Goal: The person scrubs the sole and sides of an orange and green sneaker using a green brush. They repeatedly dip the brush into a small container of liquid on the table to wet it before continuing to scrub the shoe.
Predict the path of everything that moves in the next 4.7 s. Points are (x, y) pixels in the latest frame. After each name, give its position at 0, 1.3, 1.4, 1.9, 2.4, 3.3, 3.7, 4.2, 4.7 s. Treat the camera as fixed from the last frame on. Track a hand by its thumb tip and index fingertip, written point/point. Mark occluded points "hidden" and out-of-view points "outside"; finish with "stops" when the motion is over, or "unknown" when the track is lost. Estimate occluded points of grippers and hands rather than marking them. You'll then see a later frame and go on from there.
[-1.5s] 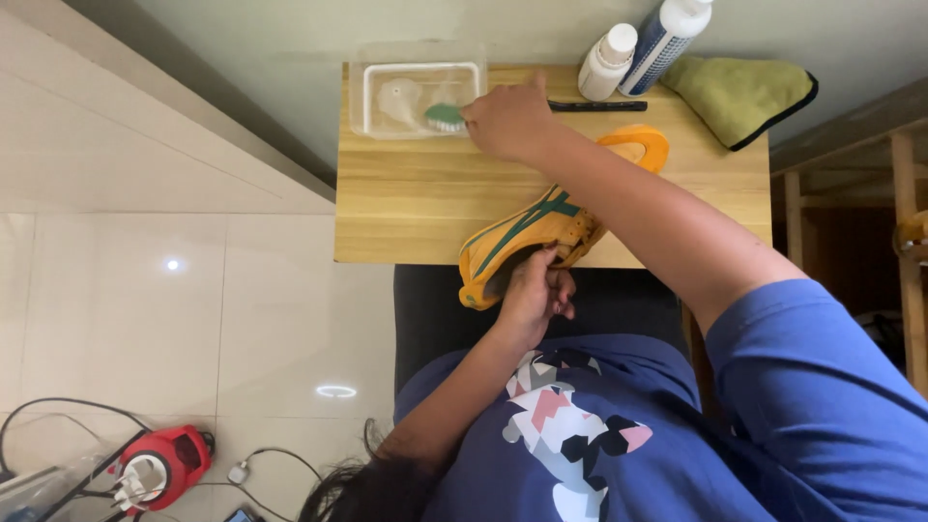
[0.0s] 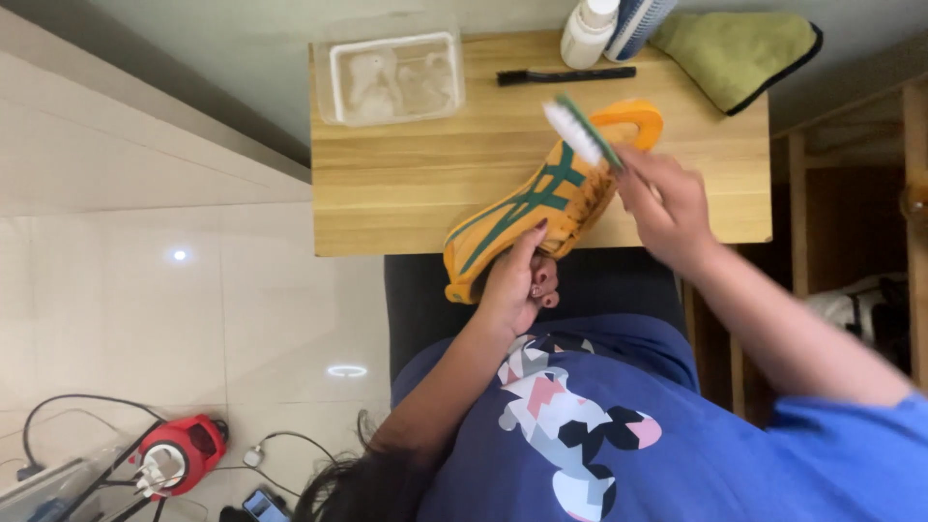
orange and green sneaker: (545, 200) (552, 207) (550, 207) (549, 203) (552, 211) (559, 218) (561, 218) (560, 218) (567, 221)
green scrubbing brush: (587, 138) (607, 203) (594, 215) (582, 230) (632, 175) (615, 196) (624, 187) (601, 207) (631, 191)
left hand: (546, 219)/(554, 245) (557, 239)/(558, 272) (551, 243)/(556, 267) (551, 246)/(553, 272) (560, 241)/(562, 272) (573, 258)/(573, 244) (575, 259)/(577, 245) (576, 257)/(582, 248) (583, 253)/(571, 304)
right hand: (618, 167)/(604, 146) (639, 239)/(637, 221) (629, 250)/(628, 243) (619, 262)/(617, 256) (660, 210)/(660, 194) (652, 234)/(639, 225) (657, 216)/(654, 198) (628, 230)/(628, 218) (662, 220)/(658, 208)

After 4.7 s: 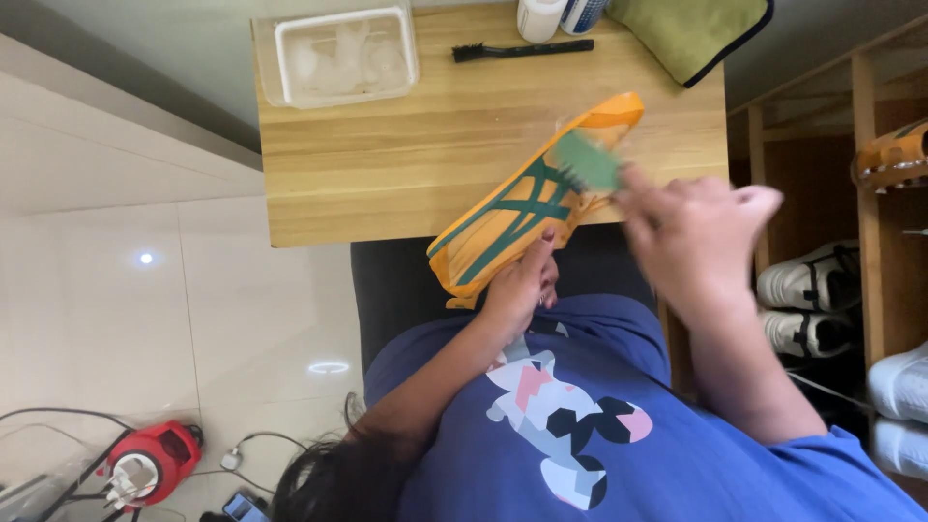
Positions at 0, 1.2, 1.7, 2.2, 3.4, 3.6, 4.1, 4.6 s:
orange and green sneaker: (532, 200) (515, 173) (511, 171) (508, 168) (495, 157) stops
green scrubbing brush: (593, 165) (583, 135) (554, 135) (543, 148) (557, 173) (570, 151) (582, 131) (609, 105)
left hand: (549, 231)/(540, 283) (539, 191)/(543, 255) (532, 195)/(545, 243) (529, 190)/(536, 236) (506, 187)/(496, 238) (502, 186)/(493, 238) (496, 189)/(483, 241) (504, 197)/(488, 245)
right hand: (624, 194)/(620, 182) (611, 169)/(607, 154) (580, 168)/(578, 154) (569, 180)/(568, 166) (585, 200)/(593, 206) (594, 183)/(603, 192) (602, 166)/(604, 151) (621, 141)/(630, 120)

